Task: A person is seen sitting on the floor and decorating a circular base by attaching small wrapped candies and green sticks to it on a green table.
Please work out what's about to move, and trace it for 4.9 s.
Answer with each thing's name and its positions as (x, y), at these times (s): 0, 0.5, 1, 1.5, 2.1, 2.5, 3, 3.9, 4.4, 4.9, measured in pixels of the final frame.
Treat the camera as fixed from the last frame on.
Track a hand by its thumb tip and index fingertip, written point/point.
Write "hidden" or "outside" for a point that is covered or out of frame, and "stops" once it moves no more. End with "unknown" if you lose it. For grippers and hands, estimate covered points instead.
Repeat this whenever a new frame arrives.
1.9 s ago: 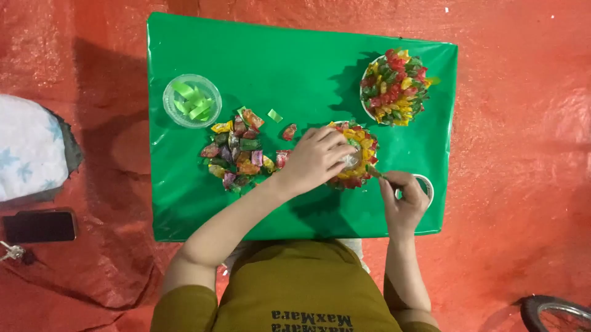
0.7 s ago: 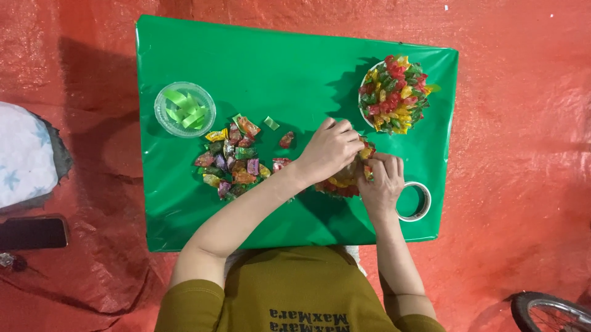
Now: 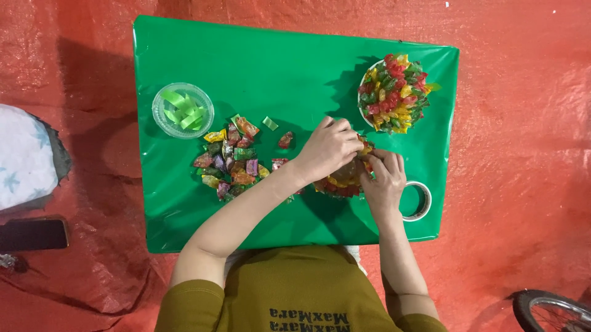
pink-red wrapped candy: (279, 164) (279, 164) (279, 164) (279, 164) (279, 164) (279, 164) (279, 164) (279, 164) (279, 164) (259, 162)
left hand: (357, 154)/(354, 149) (358, 147)/(357, 145) (358, 148)/(356, 147) (352, 153)/(350, 149) (354, 152)/(352, 150) (359, 151)/(356, 147) (350, 157)/(356, 148) (249, 163)/(247, 150) (256, 178)/(256, 176) (261, 165)/(259, 157)
right hand: (364, 159)/(367, 158) (367, 157)/(370, 158) (366, 161)/(370, 157) (371, 163)/(371, 158) (366, 160)/(369, 156) (364, 160)/(369, 156) (367, 164)/(369, 157) (367, 167)/(370, 165) (368, 174)/(367, 173) (302, 220)/(298, 212)

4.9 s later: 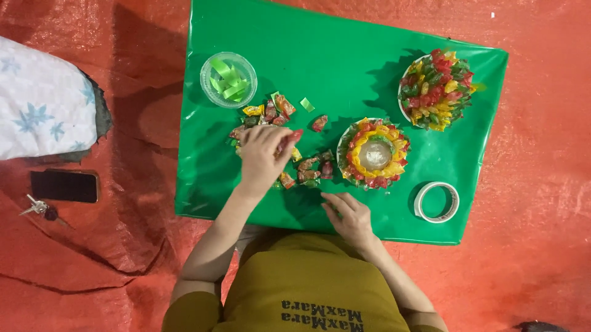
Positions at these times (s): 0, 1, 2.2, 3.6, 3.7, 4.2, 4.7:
green wrapped candy: (310, 176) (328, 171) (347, 193) (369, 151) (369, 151) (371, 176) (365, 181)
pink-red wrapped candy: (293, 138) (306, 143) stops
left hand: (294, 141)/(293, 133) (321, 181)/(322, 170) (348, 202)/(350, 191) (339, 148)/(343, 138) (341, 149)/(343, 138) (363, 173)/(364, 171) (362, 179)/(358, 177)
right hand: (325, 203)/(323, 194) (336, 196)/(337, 186) (355, 202)/(357, 200) (375, 153)/(376, 147) (375, 154)/(376, 148) (376, 183)/(380, 179) (368, 184)/(369, 182)

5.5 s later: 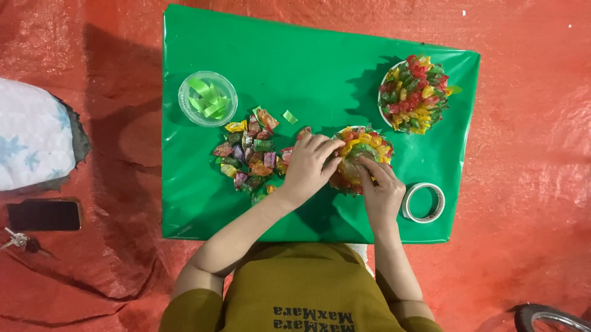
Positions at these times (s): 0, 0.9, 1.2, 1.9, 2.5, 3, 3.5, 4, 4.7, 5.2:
green wrapped candy: (356, 160) (353, 153) (351, 153) (355, 152) (365, 150) (370, 150) (370, 150) (368, 151) stops
left hand: (340, 157)/(343, 144) (337, 155)/(345, 143) (338, 155)/(346, 146) (340, 157)/(346, 147) (358, 164)/(360, 154) (359, 158)/(361, 148) (361, 154)/(362, 149) (361, 158)/(361, 147) (358, 154)/(357, 147) (359, 159)/(356, 150)
right hand: (360, 165)/(362, 157) (355, 157)/(355, 152) (352, 160)/(355, 150) (360, 164)/(362, 149) (386, 164)/(391, 155) (380, 160)/(384, 154) (377, 157)/(376, 152) (375, 157)/(379, 150) (371, 156)/(367, 152) (369, 152)/(368, 149)

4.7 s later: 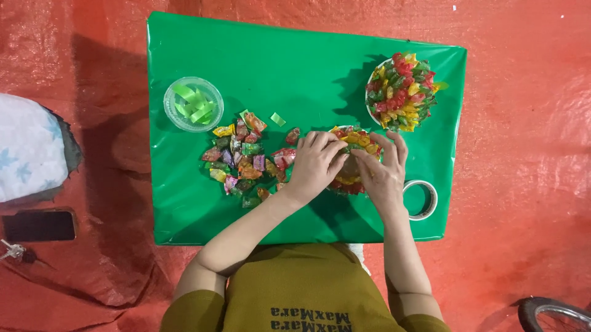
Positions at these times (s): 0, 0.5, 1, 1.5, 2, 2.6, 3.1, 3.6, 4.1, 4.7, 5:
green wrapped candy: (251, 148) (251, 148) (251, 148) (251, 148) (251, 148) (251, 148) (251, 148) (251, 148) (251, 148) (251, 148) (260, 161)
left hand: (346, 154)/(344, 147) (347, 159)/(344, 150) (350, 162)/(345, 148) (344, 161)/(346, 148) (343, 158)/(344, 150) (343, 160)/(344, 150) (348, 162)/(347, 146) (324, 162)/(317, 142) (235, 157)/(227, 144) (208, 169)/(203, 160) (239, 172)/(231, 158)
right hand: (360, 156)/(355, 152) (357, 152)/(356, 149) (359, 160)/(363, 149) (357, 155)/(358, 147) (358, 152)/(356, 150) (358, 154)/(357, 149) (387, 157)/(386, 151) (385, 160)/(385, 153) (347, 180)/(348, 171) (258, 154)/(261, 143) (263, 159)/(261, 157)

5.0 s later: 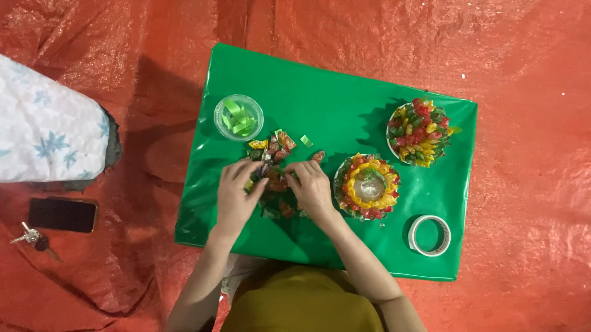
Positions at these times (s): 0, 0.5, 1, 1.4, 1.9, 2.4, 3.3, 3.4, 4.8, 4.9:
green wrapped candy: (284, 175) (300, 193) (310, 208) (318, 220) (324, 224) (321, 227) (320, 214) stops
left hand: (267, 180)/(263, 165) (297, 195)/(296, 188) (314, 217)/(315, 206) (321, 226)/(321, 217) (327, 230)/(330, 220) (325, 235)/(326, 225) (325, 220)/(326, 213) stops
right hand: (287, 175)/(286, 172) (318, 199)/(314, 189) (327, 212)/(327, 209) (327, 227)/(328, 224) (339, 216)/(335, 219) (330, 230)/(331, 227) (334, 218)/(334, 215) (331, 224)/(333, 216) (348, 220)/(342, 211) (347, 215)/(335, 211)

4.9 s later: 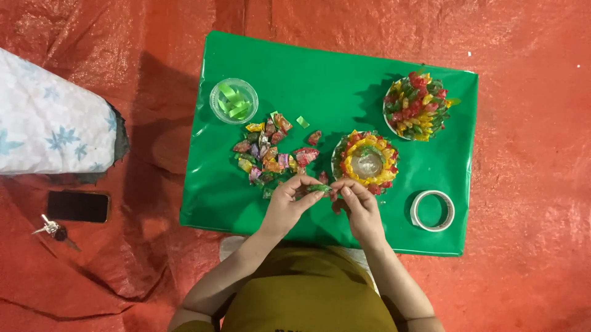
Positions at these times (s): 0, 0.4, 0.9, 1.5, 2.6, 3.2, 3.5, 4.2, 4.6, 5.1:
green wrapped candy: (319, 188) (321, 198) (323, 201) (309, 196) (305, 191) (305, 191) (305, 191) hidden hidden hidden
green wrapped candy: (268, 193) (268, 193) (268, 193) (268, 194) (311, 209) (339, 213) (359, 199) (356, 154) stops
left hand: (322, 193)/(322, 186) (328, 205)/(328, 195) (322, 222)/(321, 206) (271, 200)/(266, 191) (308, 216)/(309, 210) (332, 216)/(332, 217) (335, 205)/(340, 204) (340, 166)/(340, 155) stops
right hand: (344, 188)/(333, 186) (331, 201)/(330, 203) (335, 201)/(332, 206) (322, 199)/(323, 197) (314, 212)/(316, 207) (339, 224)/(340, 211) (366, 208)/(367, 200) (360, 162)/(363, 153) (355, 161)/(363, 150) (355, 164)/(363, 154)

